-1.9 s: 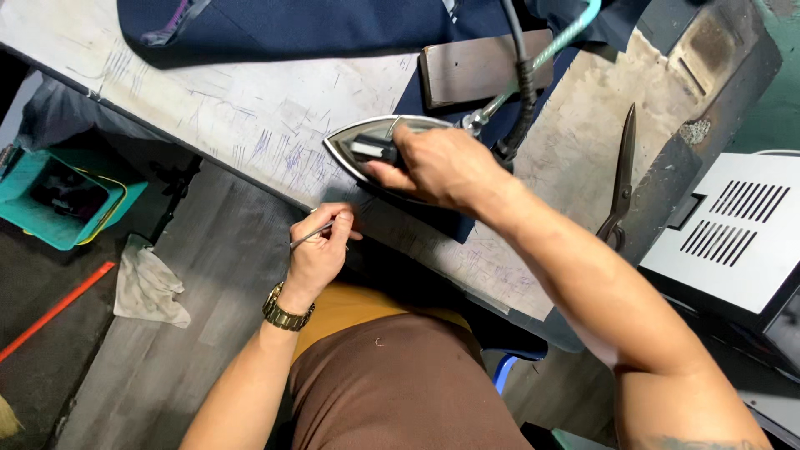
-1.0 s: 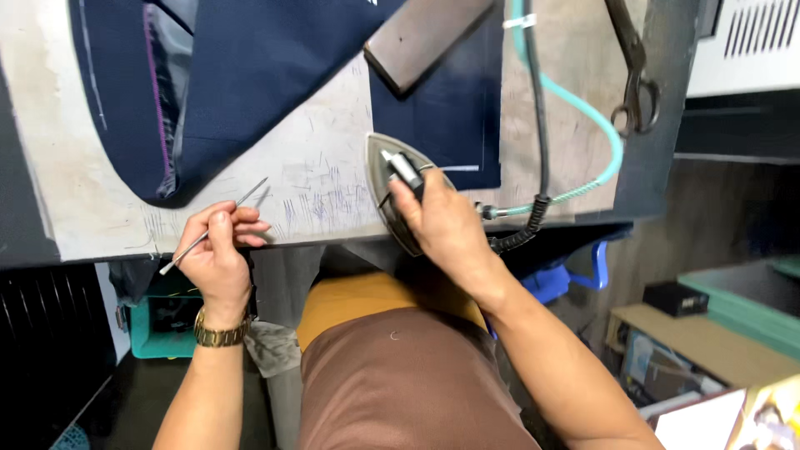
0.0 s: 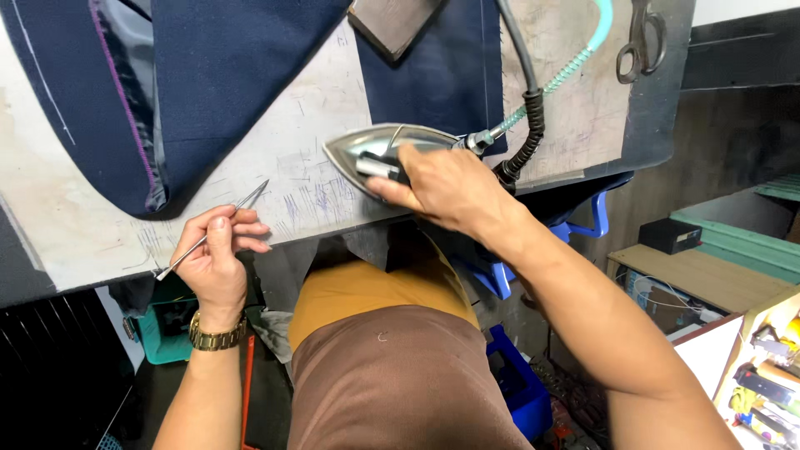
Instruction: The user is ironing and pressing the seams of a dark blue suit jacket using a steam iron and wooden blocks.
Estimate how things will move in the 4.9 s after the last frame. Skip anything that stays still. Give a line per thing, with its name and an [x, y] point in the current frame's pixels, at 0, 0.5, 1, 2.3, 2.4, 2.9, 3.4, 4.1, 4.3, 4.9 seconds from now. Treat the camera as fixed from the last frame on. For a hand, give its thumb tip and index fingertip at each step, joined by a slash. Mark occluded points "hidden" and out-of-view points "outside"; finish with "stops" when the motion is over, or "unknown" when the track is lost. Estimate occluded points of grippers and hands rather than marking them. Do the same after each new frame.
steam iron: [400, 162] [420, 191] [577, 150] [599, 76] [594, 74] [557, 93] [431, 142] [434, 183] [439, 188] [518, 208]
thin metal awl: [212, 230] [212, 232] [345, 235] [400, 219] [400, 219] [399, 222] [395, 228] [329, 303] [322, 309] [332, 198]
left hand: [217, 216]/[230, 210] [217, 219]/[229, 211] [351, 221]/[355, 209] [405, 204]/[413, 197] [405, 205]/[411, 197] [404, 209]/[410, 198] [398, 213]/[406, 204] [322, 294]/[323, 281] [314, 304]/[314, 288] [345, 186]/[353, 182]
right hand: [369, 175]/[410, 173] [397, 236]/[431, 216] [586, 143]/[596, 144] [618, 45]/[626, 15] [609, 54]/[611, 36] [563, 76]/[562, 62] [425, 160]/[439, 124] [439, 239]/[432, 198] [444, 248]/[439, 207] [511, 253]/[527, 228]

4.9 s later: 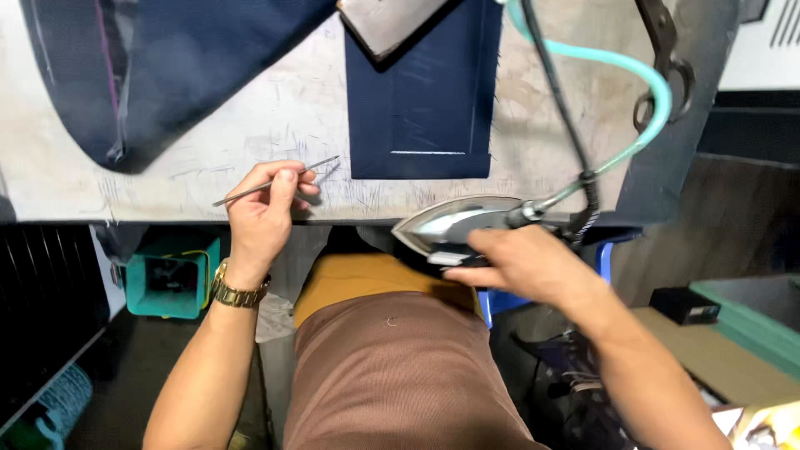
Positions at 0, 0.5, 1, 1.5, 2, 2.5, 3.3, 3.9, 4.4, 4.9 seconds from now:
steam iron: [472, 233] [559, 179] [543, 151] [458, 117] [413, 127] [449, 215] [461, 168] [594, 169] [585, 149] [470, 173]
thin metal awl: [276, 181] [308, 177] [341, 178] [357, 183] [345, 205] [277, 229] [265, 185] [357, 206] [375, 226] [344, 247]
left hand: [291, 172]/[304, 170] [324, 171]/[335, 175] [358, 170]/[370, 174] [371, 175]/[383, 177] [361, 195]/[374, 196] [287, 218]/[300, 218] [273, 176]/[284, 175] [367, 194]/[376, 190] [387, 212]/[393, 204] [347, 234]/[354, 225]
right hand: [453, 278]/[479, 257] [570, 176]/[581, 186] [547, 136]/[566, 146] [449, 123]/[477, 116] [381, 157]/[422, 138] [422, 268]/[454, 238] [421, 218]/[464, 187] [587, 205]/[617, 188] [583, 166]/[588, 143] [457, 218]/[483, 187]

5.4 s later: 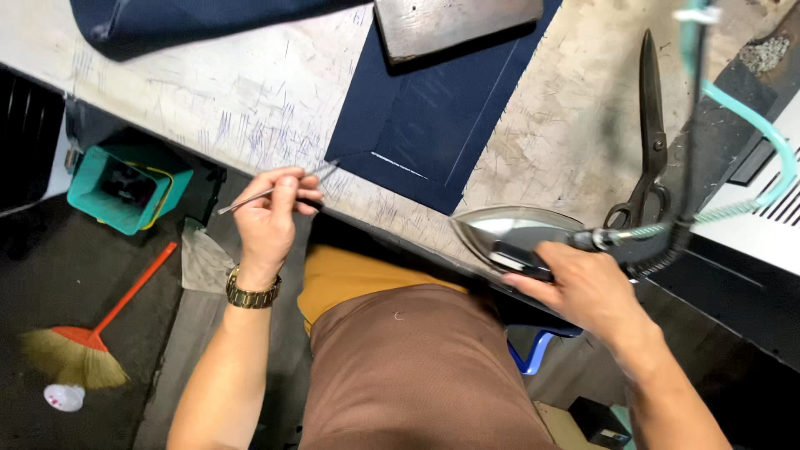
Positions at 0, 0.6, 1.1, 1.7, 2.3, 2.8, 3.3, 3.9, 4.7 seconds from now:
steam iron: [528, 246] [472, 179] [371, 126] [370, 150] [376, 147] [355, 127] [349, 157] [361, 280] [556, 180]
thin metal awl: [279, 188] [294, 168] [253, 175] [210, 78] [213, 98] stops
dark brown wooden block: [458, 22] [458, 22] [458, 22] [458, 22] [458, 22] [458, 22] [500, 23] [370, 131] [363, 146]
dark blue suit jacket: [425, 119] [425, 119] [425, 119] [425, 119] [425, 119] [425, 119] [425, 119] [425, 119] outside
left hand: [289, 176]/[300, 173] [300, 159]/[314, 163] [271, 158]/[285, 163] [196, 90]/[178, 86] [195, 15]/[193, 17] outside [459, 58]/outside [371, 141]/[395, 162] outside
right hand: [511, 282]/[546, 272] [451, 188]/[475, 178] [312, 128]/[360, 135] [325, 120]/[371, 150] [355, 100]/[379, 148] [322, 84]/[356, 125] [296, 126]/[341, 161] [327, 262]/[359, 287] [623, 116]/[593, 173]

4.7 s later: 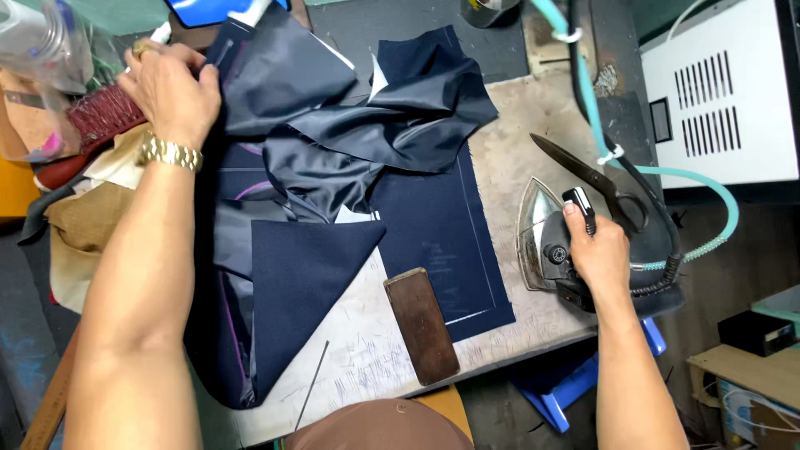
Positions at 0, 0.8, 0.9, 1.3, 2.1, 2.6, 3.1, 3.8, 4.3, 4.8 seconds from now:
steam iron: [558, 246] [560, 244] [560, 244] [557, 245] [567, 231] stops
black smartphone: [215, 10] hidden hidden hidden outside outside outside stops
left hand: [219, 72]/[203, 65] [309, 63]/[284, 19] [323, 67]/[304, 25] [177, 22]/[183, 15] [167, 22]/outside [186, 43]/outside [188, 40]/outside [186, 340]/[205, 317] unknown
right hand: [569, 207]/[580, 240] [570, 203]/[581, 242] [570, 203]/[582, 242] [568, 204]/[583, 229] [257, 2]/outside outside [290, 20]/outside [569, 241]/[593, 211] [607, 231]/[613, 210] [465, 214]/[459, 204]

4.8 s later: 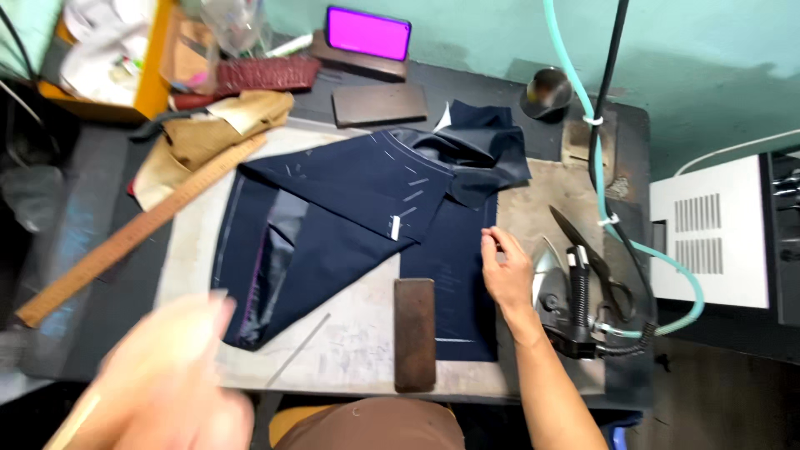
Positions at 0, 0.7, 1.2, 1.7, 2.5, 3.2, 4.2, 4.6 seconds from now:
thin metal awl: [299, 350] [299, 350] [299, 350] [299, 350] [300, 355] [212, 292] stops
dark brown wooden block: [415, 335] [415, 335] [415, 335] [415, 335] [415, 335] [415, 335] [414, 332] [397, 341]
left hand: [210, 388]/[221, 384] [192, 289]/[184, 275] [194, 289]/[186, 275] [198, 295]/[193, 281] [284, 367]/[285, 365] [232, 314]/[236, 299] [411, 342]/[436, 332] [389, 330]/[406, 311]
right hand: [486, 237]/[483, 229] [351, 93]/[346, 69] [356, 83]/[353, 59] [394, 179]/[393, 166] [506, 293]/[501, 285] [466, 358]/[466, 347] [479, 329]/[481, 320] [532, 343]/[532, 332]

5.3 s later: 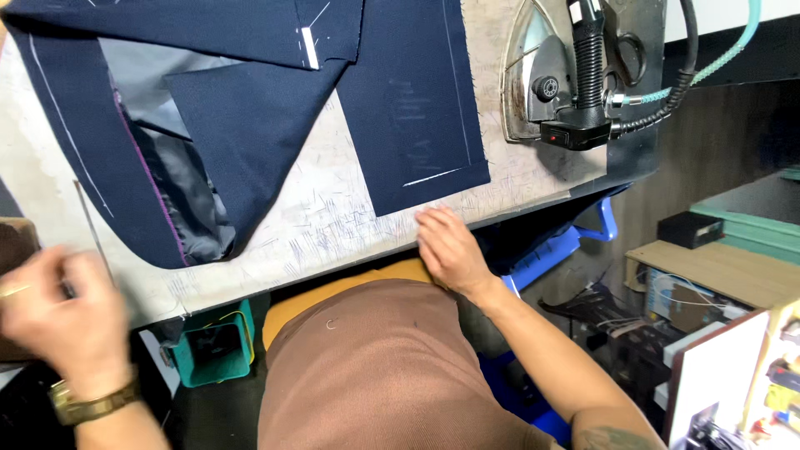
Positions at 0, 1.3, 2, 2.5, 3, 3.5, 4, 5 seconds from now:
dark brown wooden block: [18, 269] outside stops
dark blue suit jacket: [262, 81] [267, 103] [260, 85] [264, 92] [266, 94] [256, 88] [253, 88] [246, 73]
left hand: [73, 259]/[73, 250] [344, 257]/[356, 245] [156, 236]/[118, 226] [141, 241]/[88, 237] [157, 253]/[115, 242] [141, 245]/[139, 259] [145, 248]/[144, 266] [199, 101]/[205, 77]
right hand: [419, 240]/[416, 230] [337, 103]/[326, 93] [315, 218]/[317, 183] [375, 190]/[393, 169] [379, 194]/[397, 168] [444, 77]/[469, 43] unknown

